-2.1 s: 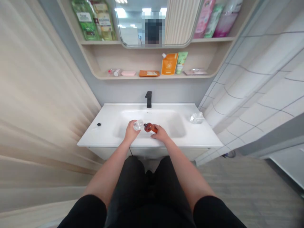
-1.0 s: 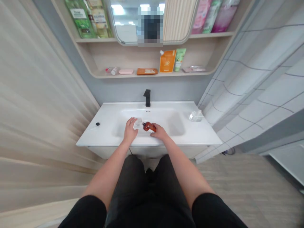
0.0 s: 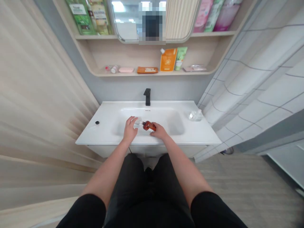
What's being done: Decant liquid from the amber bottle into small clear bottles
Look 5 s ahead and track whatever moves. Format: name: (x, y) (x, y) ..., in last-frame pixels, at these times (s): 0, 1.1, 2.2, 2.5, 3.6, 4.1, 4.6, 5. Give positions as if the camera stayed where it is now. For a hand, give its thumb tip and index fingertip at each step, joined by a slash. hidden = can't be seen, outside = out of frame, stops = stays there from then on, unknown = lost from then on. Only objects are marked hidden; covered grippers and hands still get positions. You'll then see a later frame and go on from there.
small clear bottle: (138, 124) (138, 124) (138, 124) (138, 124) (139, 121) (139, 119) stops
left hand: (135, 128)/(138, 118) (134, 128)/(138, 119) (134, 128)/(139, 119) (134, 128)/(139, 119) (134, 124)/(140, 116) (134, 123)/(142, 115) stops

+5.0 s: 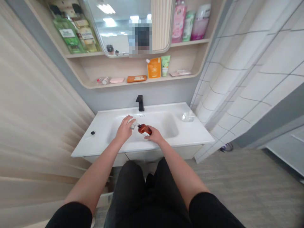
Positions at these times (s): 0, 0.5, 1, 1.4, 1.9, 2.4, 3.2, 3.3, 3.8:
left hand: (128, 128)/(136, 120) (129, 127)/(137, 120) (128, 127)/(137, 119) (129, 126)/(138, 119) (130, 125)/(140, 119) (131, 124)/(142, 119) (135, 124)/(144, 121) (136, 124)/(145, 122) (138, 124)/(145, 122)

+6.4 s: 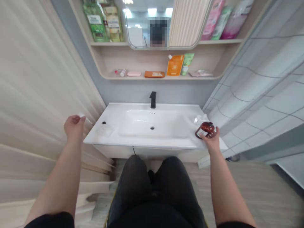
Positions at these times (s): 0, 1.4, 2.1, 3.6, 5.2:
small clear bottle: (108, 130) (108, 130) (137, 136) (154, 151) (112, 112)
white pump cap: (88, 120) (102, 125) (135, 132) (153, 145) hidden
right hand: (200, 134)/(215, 127) (177, 132)/(176, 131) (157, 149)/(157, 133) (153, 163)/(157, 140) (173, 132)/(172, 130)

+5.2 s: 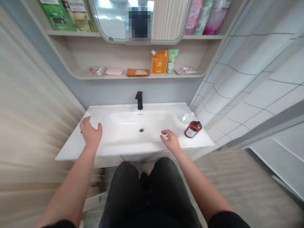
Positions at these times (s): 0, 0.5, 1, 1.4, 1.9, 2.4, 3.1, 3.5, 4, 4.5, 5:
small clear square bottle: (188, 118) (188, 118) (175, 120) (161, 123) (137, 144) (143, 146) stops
white pump cap: (192, 115) hidden hidden hidden (135, 138) (142, 141) stops
left hand: (101, 123)/(92, 118) (123, 138)/(122, 138) (121, 138)/(121, 139) (135, 142)/(132, 130) (142, 151)/(135, 136) (142, 149)/(143, 136) (144, 142)/(144, 138) (143, 144)/(144, 132) stops

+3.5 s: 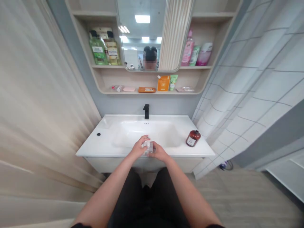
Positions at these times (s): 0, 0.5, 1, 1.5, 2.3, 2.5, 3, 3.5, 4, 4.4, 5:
white pump cap: (147, 144) (147, 144) (147, 145) (147, 144) (147, 140) (147, 140) (146, 139) (115, 141) (99, 142) hidden hidden
left hand: (148, 147)/(149, 137) (149, 149)/(149, 139) (149, 150)/(148, 141) (148, 149)/(147, 139) (149, 143)/(149, 139) (148, 142)/(150, 137) (146, 142)/(148, 136) (116, 139)/(114, 139) (101, 143)/(97, 143) (122, 144)/(119, 137) (147, 153)/(146, 144)

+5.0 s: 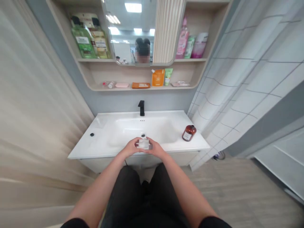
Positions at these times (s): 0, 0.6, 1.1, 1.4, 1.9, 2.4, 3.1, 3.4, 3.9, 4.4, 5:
amber bottle with white label: (189, 133) (189, 133) (182, 131) (157, 132) (149, 134) (148, 134) (148, 135) stops
small clear square bottle: (143, 144) (140, 140) (140, 139) (140, 138) (136, 134) stops
left hand: (144, 150)/(143, 141) (141, 145)/(139, 137) (142, 145)/(138, 136) (141, 143)/(137, 135) (138, 138)/(133, 130) (138, 137)/(134, 130) (139, 139)/(137, 130) (139, 139)/(138, 129) stops
right hand: (144, 153)/(145, 138) (186, 137)/(196, 135) (176, 134)/(183, 128) (153, 137)/(159, 128) (148, 140)/(150, 130) (149, 141)/(149, 131) (150, 142)/(147, 133) stops

